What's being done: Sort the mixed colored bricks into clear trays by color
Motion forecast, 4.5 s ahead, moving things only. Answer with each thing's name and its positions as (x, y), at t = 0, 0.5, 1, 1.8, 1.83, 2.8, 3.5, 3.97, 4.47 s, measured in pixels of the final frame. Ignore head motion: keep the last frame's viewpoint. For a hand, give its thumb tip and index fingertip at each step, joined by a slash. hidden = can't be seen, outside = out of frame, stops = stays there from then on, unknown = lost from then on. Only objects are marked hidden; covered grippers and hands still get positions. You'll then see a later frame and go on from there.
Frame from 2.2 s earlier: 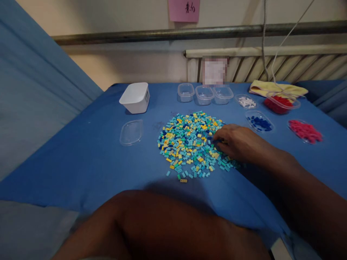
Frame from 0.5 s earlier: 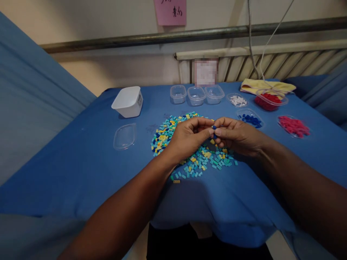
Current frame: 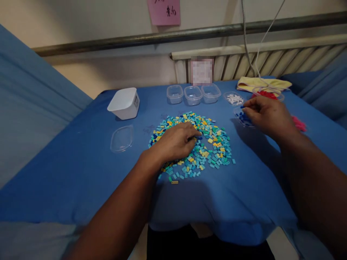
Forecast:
small dark blue brick: (200, 137) (200, 137) (200, 137) (196, 138) (196, 138) (247, 111) hidden hidden hidden
small dark blue brick: hidden hidden hidden hidden hidden hidden (199, 136) (204, 133) (247, 112)
left hand: (195, 141)/(203, 138) (197, 143)/(195, 146) (195, 140)/(193, 144) (189, 134)/(193, 133) (187, 131)/(191, 130) (195, 134)/(199, 133) (195, 138)/(197, 139) (203, 134)/(204, 136) (210, 145)/(207, 130)
right hand: (242, 111)/(243, 110) (249, 113)/(248, 113) (199, 146)/(197, 145) (203, 139)/(201, 140) (202, 140)/(201, 141) (246, 114)/(246, 113) (206, 139)/(204, 139) (206, 137)/(201, 137) (249, 112)/(248, 110)

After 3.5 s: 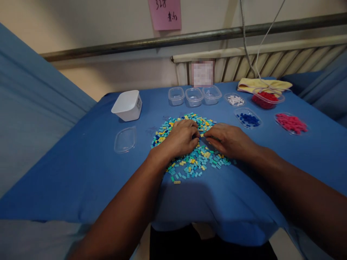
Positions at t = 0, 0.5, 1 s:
small dark blue brick: (200, 136) (206, 134) (248, 112)
left hand: (197, 139)/(198, 140) (205, 135)/(206, 137) (211, 146)/(209, 131)
right hand: (208, 140)/(205, 140) (207, 137)/(203, 137) (250, 112)/(249, 111)

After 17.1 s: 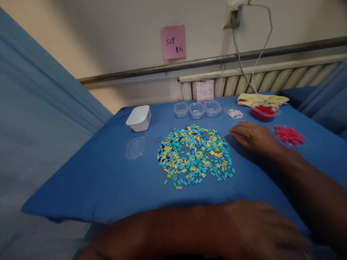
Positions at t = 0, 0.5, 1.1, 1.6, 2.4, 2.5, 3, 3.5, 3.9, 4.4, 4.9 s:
left hand: outside (190, 143)/(183, 131) (213, 165)/(205, 145) (190, 155)/(184, 142) (175, 147)/(170, 137) (176, 149)/(172, 140) (177, 148)/(176, 145) (173, 147)/(172, 150) (159, 155)/(162, 156) (160, 164)/(167, 161) (161, 166)/(168, 165)
right hand: (233, 135)/(228, 133) (217, 147)/(209, 140) (212, 156)/(203, 143) (201, 164)/(194, 150) (206, 182)/(195, 162) (209, 181)/(197, 170) (216, 149)/(206, 147) (217, 140)/(211, 141) (218, 136)/(213, 138) stops

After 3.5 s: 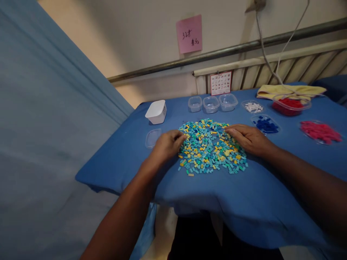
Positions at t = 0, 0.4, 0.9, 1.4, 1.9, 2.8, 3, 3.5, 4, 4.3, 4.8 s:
few dark blue bricks: hidden (174, 146) (176, 149) (177, 151) (178, 152) (223, 135) (221, 138) (222, 136) (268, 114) hidden hidden
left hand: (186, 138)/(184, 140) (173, 144)/(175, 145) (174, 152)/(179, 150) (174, 154)/(181, 154) (176, 155)/(180, 156) (222, 137)/(224, 136) (218, 138)/(223, 132) (221, 136)/(228, 131) (218, 135)/(223, 130) (217, 135)/(222, 131) (178, 114)/(179, 110)
right hand: (230, 133)/(223, 134) (231, 128)/(226, 131) (230, 129)/(226, 132) (230, 131)/(226, 133) (231, 132)/(227, 133) (222, 135)/(217, 132) (220, 140)/(216, 133) (218, 138)/(215, 133) (270, 113)/(266, 110) (266, 115)/(262, 113) (272, 113)/(265, 109)

